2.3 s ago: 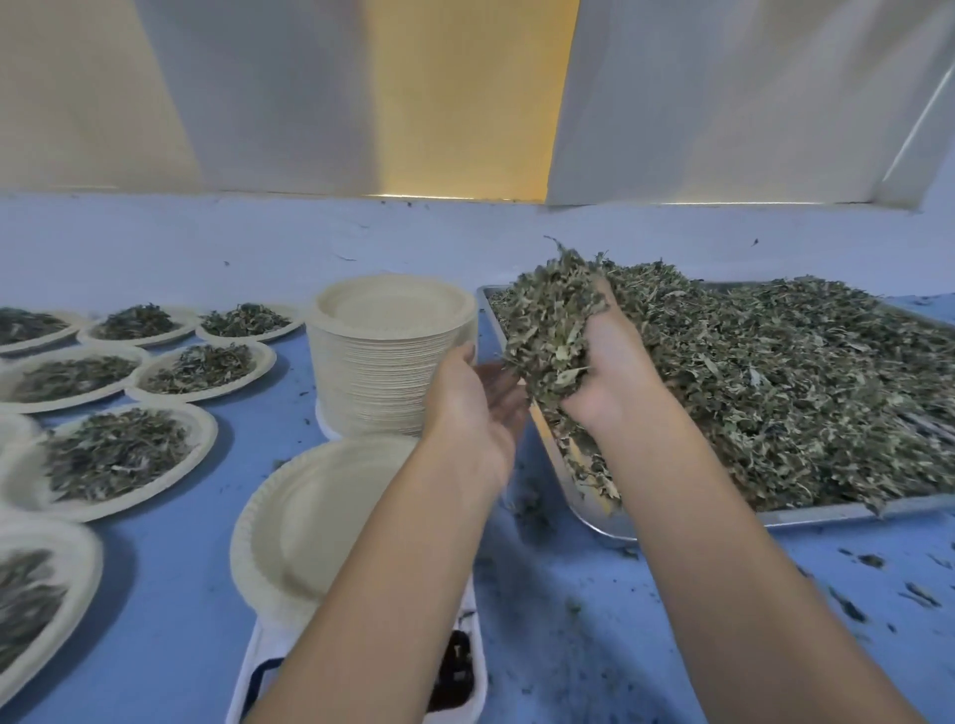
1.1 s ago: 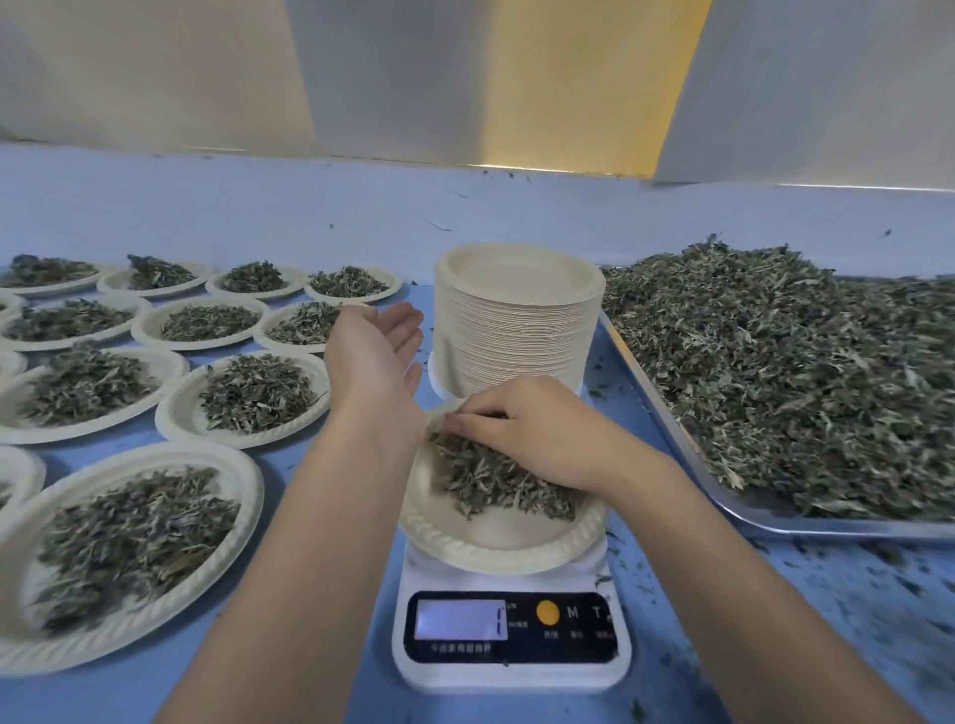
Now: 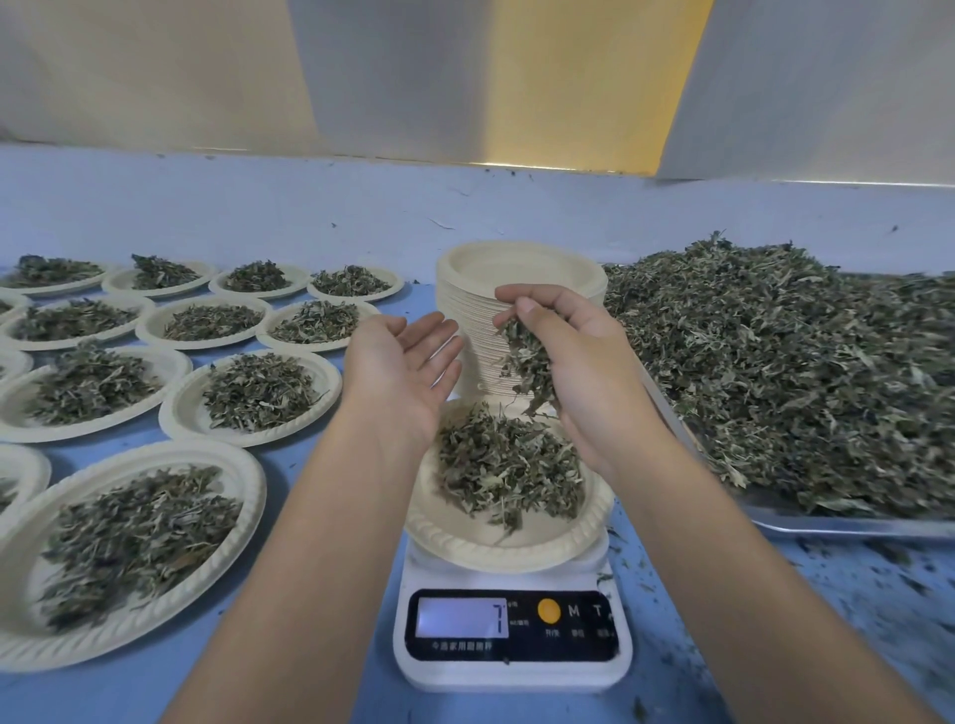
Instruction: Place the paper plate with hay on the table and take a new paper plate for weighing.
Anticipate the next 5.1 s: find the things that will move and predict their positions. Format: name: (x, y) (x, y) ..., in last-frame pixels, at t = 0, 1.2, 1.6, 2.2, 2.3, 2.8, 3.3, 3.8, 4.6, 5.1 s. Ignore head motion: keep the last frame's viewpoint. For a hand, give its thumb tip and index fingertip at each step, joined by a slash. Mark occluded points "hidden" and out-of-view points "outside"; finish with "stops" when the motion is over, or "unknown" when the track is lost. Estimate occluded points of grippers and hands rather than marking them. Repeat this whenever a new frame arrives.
small clump of dried hay: (528, 358) (551, 339) (534, 346) (476, 353) (467, 354) (421, 359) (421, 364) (418, 370) (466, 382) (453, 374)
left hand: (412, 322)/(454, 312) (504, 310)/(528, 330) (515, 319)/(565, 312) (476, 327)/(515, 329) (478, 332)/(515, 321) (419, 343)/(433, 316) (418, 347)/(430, 321) (407, 349)/(424, 332) (470, 346)/(501, 341) (441, 342)/(462, 331)
right hand: (513, 302)/(492, 294) (548, 280)/(533, 260) (540, 295)/(519, 278) (465, 321)/(442, 319) (464, 318)/(439, 306) (496, 368)/(479, 369) (479, 440)/(472, 423) (497, 354)/(498, 342) (469, 360)/(454, 348) (487, 323)/(477, 305)

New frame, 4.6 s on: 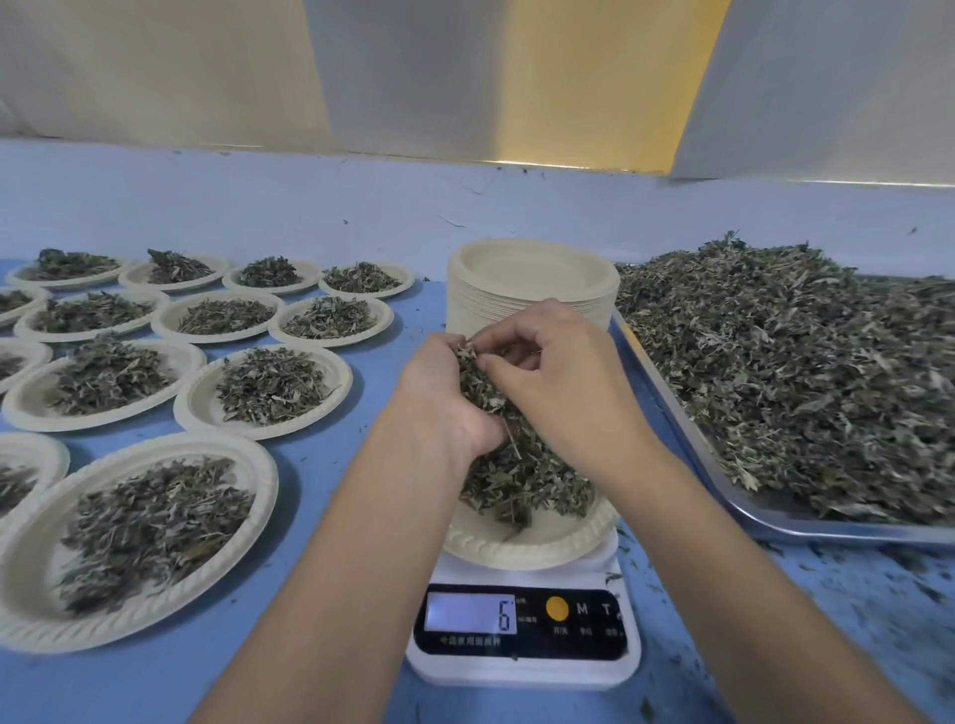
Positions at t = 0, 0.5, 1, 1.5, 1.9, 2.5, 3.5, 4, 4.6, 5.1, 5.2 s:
small clump of dried hay: (477, 379) (464, 371) (481, 382) (418, 367) (428, 366) (446, 350) (450, 360) (446, 360) (552, 314) (754, 364) (773, 385)
left hand: (481, 343)/(512, 338) (452, 339)/(474, 328) (481, 340)/(517, 334) (399, 329)/(420, 320) (409, 328)/(432, 315) (440, 310)/(463, 306) (436, 323)/(453, 310) (428, 323)/(448, 310) (537, 295)/(552, 275) (751, 325)/(757, 332) (777, 333)/(778, 351)
right hand: (481, 357)/(466, 345) (499, 320)/(489, 302) (477, 354)/(467, 346) (493, 383)/(500, 386) (498, 350)/(498, 358) (447, 365)/(454, 338) (479, 349)/(470, 340) (484, 358)/(468, 342) (587, 292)/(578, 287) (794, 353)/(786, 337) (791, 363)/(780, 352)

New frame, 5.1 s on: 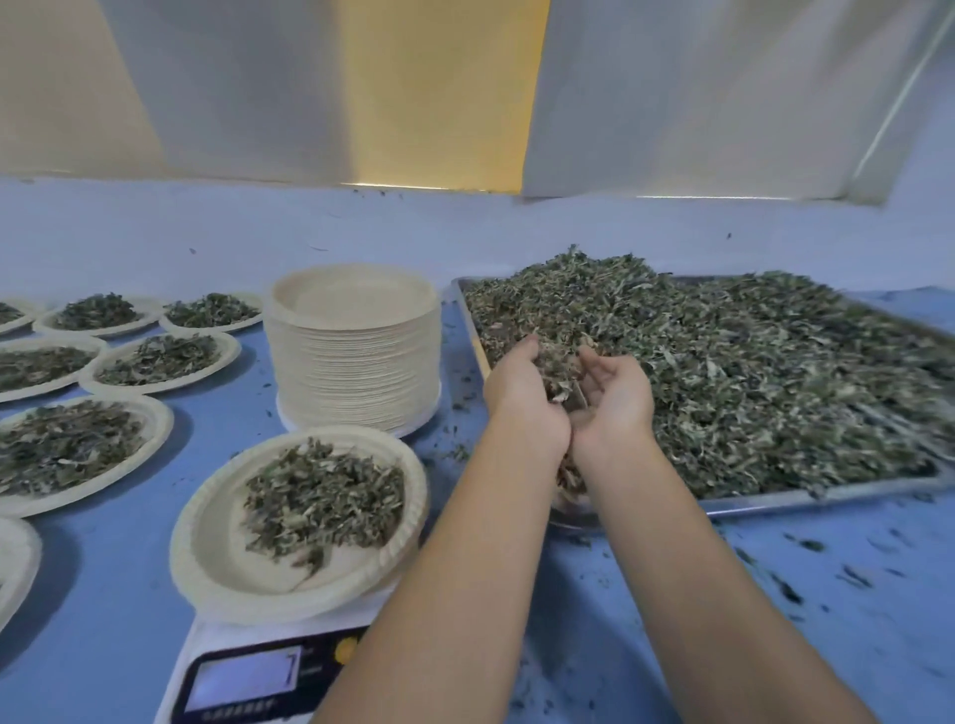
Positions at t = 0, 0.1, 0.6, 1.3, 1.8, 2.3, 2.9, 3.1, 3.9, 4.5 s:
beige paper plate: (300, 521) (300, 521) (300, 521) (300, 521) (306, 520) (203, 478) outside outside outside outside
portion of dried hay: (324, 500) (324, 500) (324, 500) (324, 500) (317, 501) (222, 458) outside outside outside outside
small clump of dried hay: (558, 372) (577, 389) hidden hidden hidden hidden hidden hidden hidden hidden
left hand: (551, 336)/(561, 342) (572, 342)/(583, 356) (557, 337)/(582, 355) (324, 349)/(350, 339) (195, 433)/(237, 409) (128, 437)/(151, 404) outside outside unknown
right hand: (588, 359)/(575, 345) (590, 367)/(577, 359) (566, 381)/(565, 346) (420, 388)/(395, 377) (407, 418)/(380, 403) (327, 369)/(294, 357) outside outside outside outside

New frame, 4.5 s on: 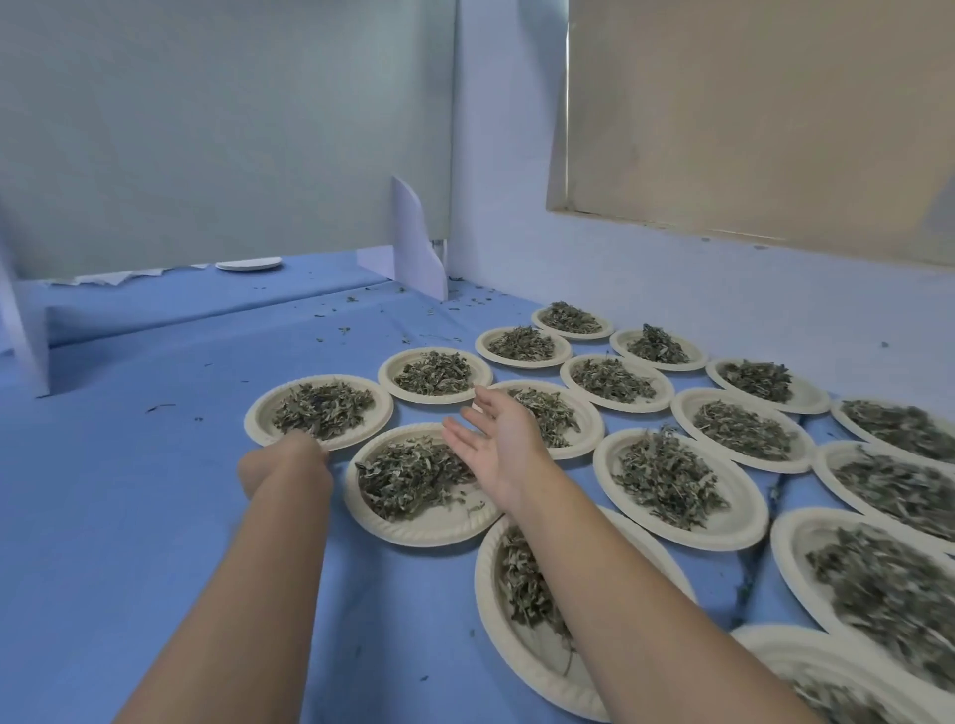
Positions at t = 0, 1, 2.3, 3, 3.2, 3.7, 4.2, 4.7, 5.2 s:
left hand: (306, 437)/(288, 446) outside outside outside outside outside outside unknown
right hand: (470, 393)/(463, 394) outside outside unknown

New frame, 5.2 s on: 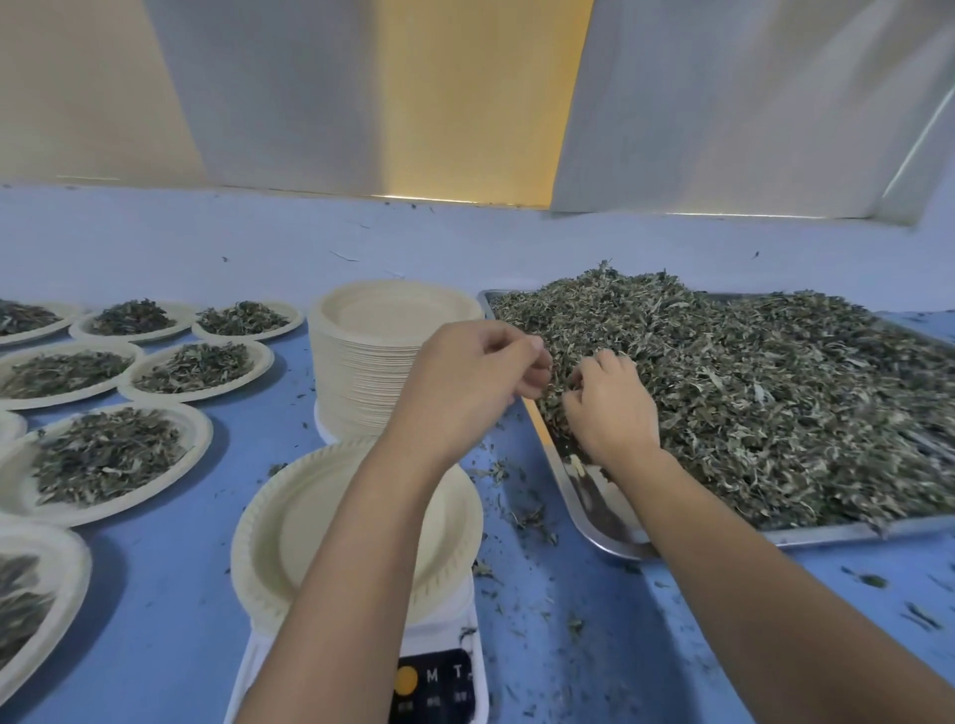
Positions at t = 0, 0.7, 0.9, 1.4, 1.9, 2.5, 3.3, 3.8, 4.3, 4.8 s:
portion of dried hay: hidden hidden hidden hidden hidden (593, 344) (299, 452) (302, 537) (308, 542) (308, 542)
small clump of dried hay: hidden hidden hidden hidden hidden hidden hidden hidden (357, 418) (325, 390)
left hand: (532, 334)/(554, 361) (520, 334)/(543, 361) (528, 333)/(548, 360) (537, 339)/(557, 367) (528, 379)/(545, 372) (506, 362)/(556, 348) (188, 390)/(244, 355) (181, 391)/(239, 355) (211, 386)/(270, 358) (301, 359)/(355, 358)
right hand: (575, 384)/(576, 379) (538, 402)/(532, 375) (541, 403)/(544, 400) (558, 423)/(553, 411) (618, 350)/(608, 373) (625, 323)/(590, 329) (347, 373)/(369, 412) (339, 446)/(299, 459) (392, 394)/(338, 400) (361, 382)/(307, 370)

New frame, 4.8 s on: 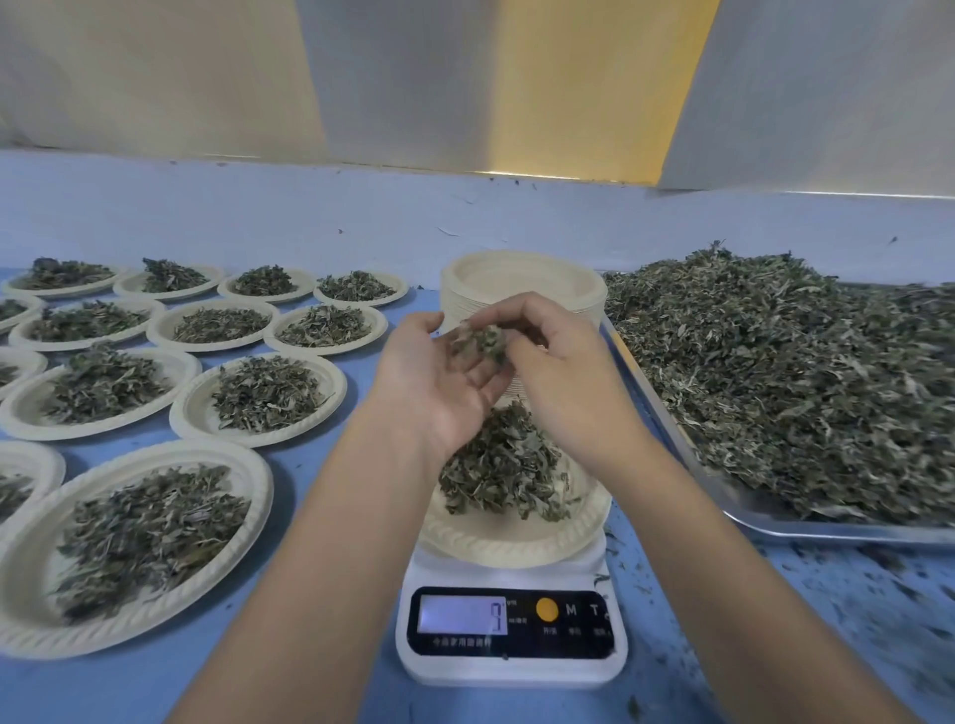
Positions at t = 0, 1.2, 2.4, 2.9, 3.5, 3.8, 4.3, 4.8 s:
small clump of dried hay: (479, 343) (401, 357) (489, 366) (496, 372) (433, 359) (406, 352) (425, 355) (455, 355)
left hand: (452, 316)/(499, 317) (408, 326)/(431, 313) (468, 339)/(509, 334) (478, 310)/(505, 335) (415, 315)/(448, 324) (382, 309)/(419, 315) (409, 314)/(443, 320) (472, 319)/(478, 325)
right hand: (509, 339)/(467, 323) (462, 417)/(470, 409) (493, 326)/(488, 307) (477, 358)/(465, 335) (507, 320)/(511, 307) (491, 357)/(492, 353) (506, 353)/(489, 362) (448, 365)/(453, 322)

